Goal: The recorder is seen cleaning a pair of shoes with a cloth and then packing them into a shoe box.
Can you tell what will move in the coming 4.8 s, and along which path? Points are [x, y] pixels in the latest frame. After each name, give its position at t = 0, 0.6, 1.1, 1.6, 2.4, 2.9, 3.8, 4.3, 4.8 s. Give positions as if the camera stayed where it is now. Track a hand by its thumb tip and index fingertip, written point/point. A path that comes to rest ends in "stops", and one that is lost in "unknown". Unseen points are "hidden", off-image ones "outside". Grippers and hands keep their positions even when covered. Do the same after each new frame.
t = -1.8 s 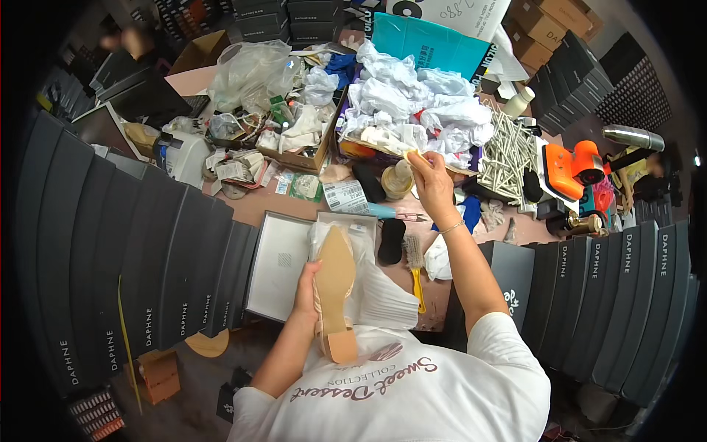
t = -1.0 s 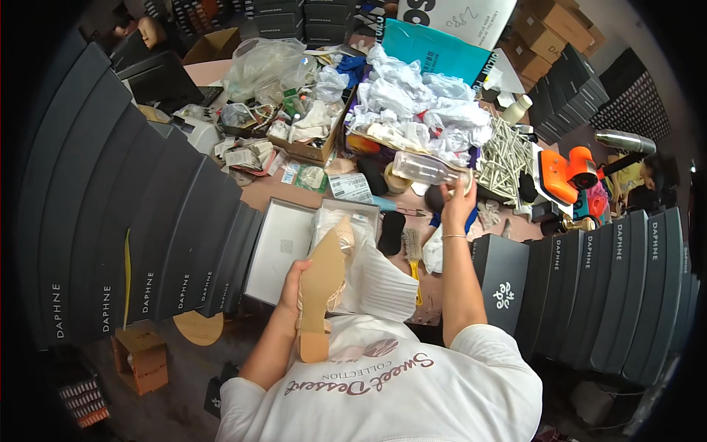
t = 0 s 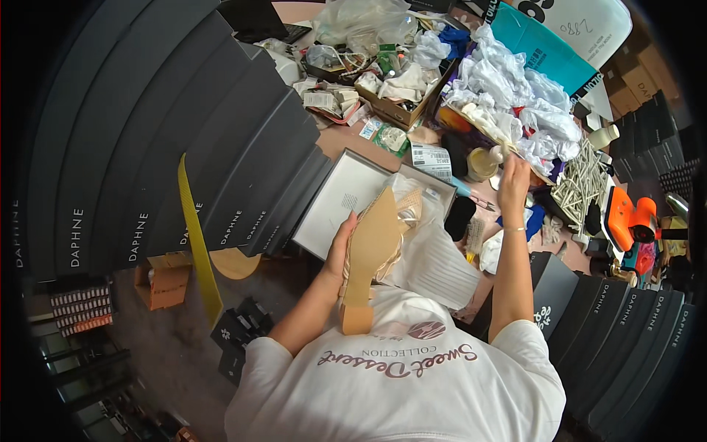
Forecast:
beige slingback shoe: [369, 254] [370, 272] [365, 277] [362, 271] [366, 273] [368, 272] [357, 203] stops
beige slingback shoe: [410, 208] [410, 208] [410, 208] [410, 208] [410, 208] [410, 208] [399, 214] [397, 232] [401, 275]
small yellowish cleaning cloth: [507, 152] [379, 213] [381, 211] [392, 217] [384, 209] [404, 221] [446, 223] [474, 177] [420, 193]
left hand: [352, 213]/[381, 215] [357, 233]/[377, 217] [351, 237]/[373, 226] [344, 234]/[375, 235] [348, 228]/[378, 221] [353, 235]/[385, 236] [392, 257]/[402, 230] [361, 260]/[379, 241] [369, 283]/[362, 267]
right hand: [506, 158]/[506, 153] [377, 252]/[380, 243] [384, 234]/[390, 231] [393, 240]/[396, 233] [373, 263]/[375, 257] [394, 290]/[396, 288] [455, 212]/[449, 214] [480, 173]/[473, 175] [428, 184]/[422, 191]

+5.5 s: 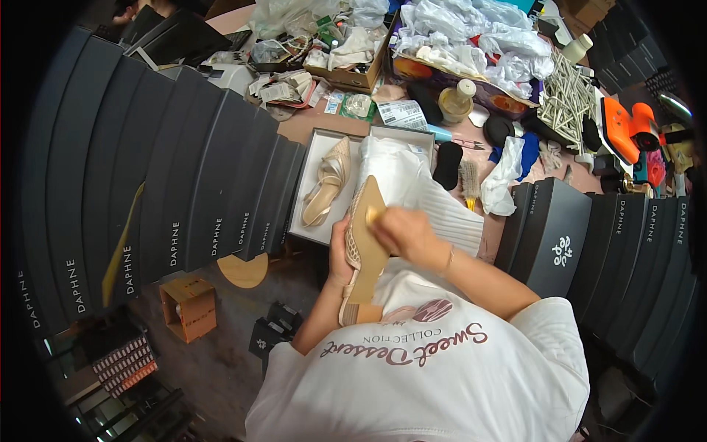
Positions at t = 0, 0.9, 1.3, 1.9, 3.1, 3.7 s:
small yellowish cleaning cloth: [373, 217] [352, 229] [372, 225] [377, 175] [373, 250] [388, 174]
left hand: [342, 216]/[365, 209] [328, 214]/[357, 208] [330, 220]/[372, 203] [333, 226]/[370, 211] [345, 205]/[385, 200] [344, 212]/[381, 211]
right hand: [376, 232]/[385, 229] [355, 231]/[360, 227] [382, 263]/[386, 256] [376, 224]/[381, 217] [387, 280]/[391, 275] [392, 214]/[396, 208]

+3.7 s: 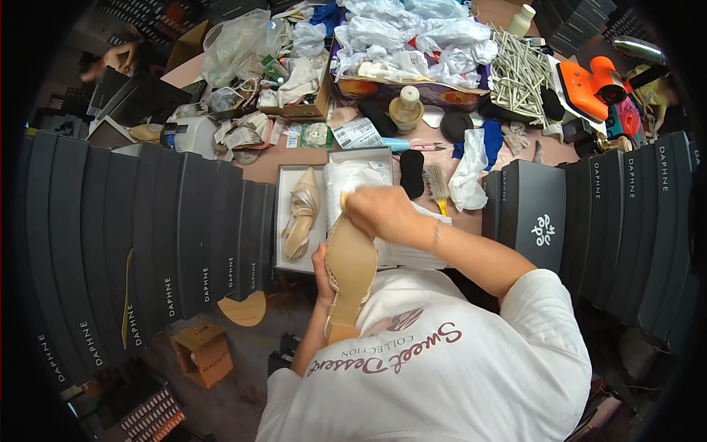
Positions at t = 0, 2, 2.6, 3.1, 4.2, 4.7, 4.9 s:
beige slingback shoe: [300, 213] [300, 213] [306, 212] [329, 219] [343, 214] [292, 212] [298, 214]
beige slingback shoe: [349, 271] [303, 228] [296, 230] [315, 219] [341, 266] [446, 243] [443, 231]
left hand: [316, 243]/[351, 233] [306, 197]/[317, 181] [299, 232]/[290, 223] [318, 247]/[317, 235] [337, 246]/[346, 234] [285, 228]/[289, 221] [286, 223]/[278, 215]
right hand: [357, 236]/[360, 230] [411, 203]/[413, 179] [345, 225]/[336, 226] [358, 226]/[359, 210] [399, 224]/[378, 225] [468, 227]/[461, 221] [467, 228]/[466, 221]

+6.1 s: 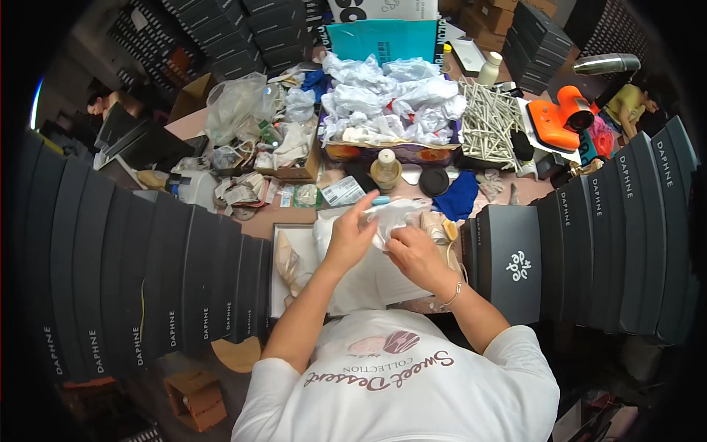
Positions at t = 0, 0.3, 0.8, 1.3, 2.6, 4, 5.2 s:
beige slingback shoe: [439, 233] [439, 233] [435, 241] [314, 401] [442, 383] [389, 310] hidden
white shoe dust bag: [392, 220] [359, 245] [343, 249] [326, 274] [408, 302] [393, 266] [447, 251]
white shoe dust bag: [343, 264] [343, 264] [343, 264] [343, 264] [343, 264] [343, 264] [335, 278]
left hand: [378, 226]/[366, 190] [326, 272]/[334, 253] [327, 293]/[321, 288] [306, 278]/[302, 267] [403, 322]/[405, 310] [369, 330]/[376, 312] [320, 308]/[308, 309]
right hand: [394, 249]/[401, 244] [391, 280]/[399, 274] [444, 270]/[442, 246] [392, 384]/[369, 347] [453, 335]/[429, 332] [384, 291]/[401, 267] [341, 275]/[338, 254]

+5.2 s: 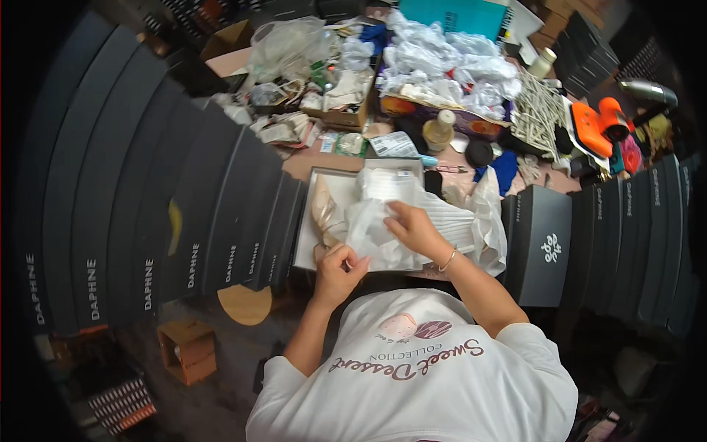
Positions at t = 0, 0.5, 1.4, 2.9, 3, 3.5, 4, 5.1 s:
beige slingback shoe: [326, 213] [326, 213] [357, 223] [433, 234] [434, 235] [435, 236] [458, 229] hidden
white shoe dust bag: [376, 232] [330, 321] [377, 280] [402, 205] [406, 206] [426, 183] [455, 219] [463, 215]
left hand: [362, 260]/[349, 259] [286, 333]/[286, 319] [356, 256]/[372, 237] [394, 209]/[400, 193] [397, 209]/[404, 193] [428, 229]/[449, 211] [437, 281]/[460, 274] [438, 284]/[439, 250]
right hand: [388, 227]/[388, 205] [337, 255]/[335, 241] [382, 283]/[373, 233] [456, 228]/[431, 225] [458, 229]/[432, 227] [459, 208]/[447, 198] [440, 217]/[448, 193] [463, 239]/[460, 221]

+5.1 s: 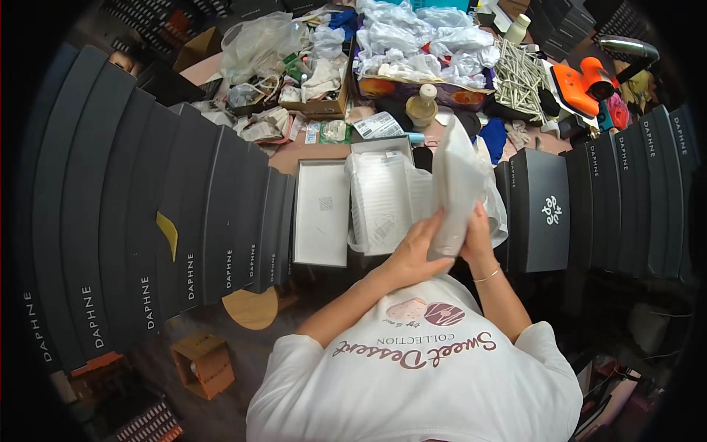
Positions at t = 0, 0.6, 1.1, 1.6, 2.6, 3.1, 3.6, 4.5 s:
white shoe dust bag: [493, 204] [493, 204] [493, 204] [493, 204] [493, 204] [493, 204] [495, 195] [499, 132]
white shoe dust bag: [456, 186] [373, 192] [374, 188] [374, 188] [370, 193] hidden hidden hidden
white ribbed foam sheet: [387, 199] [428, 201] [416, 205] [417, 206] [358, 231] [401, 205] [422, 200] [403, 192]
left hand: [442, 259]/[438, 224] [349, 245]/[352, 247] [351, 247]/[362, 248] [333, 228]/[342, 232] [348, 241]/[356, 233] [390, 229]/[386, 211] [396, 225]/[390, 199] [434, 179]/[452, 184]
right hand: [460, 208]/[454, 191] [382, 218]/[386, 205] [386, 217]/[388, 205] [385, 218]/[387, 205] [392, 207]/[396, 196] [415, 200]/[417, 193] [499, 174]/[501, 155] [470, 176]/[456, 157]

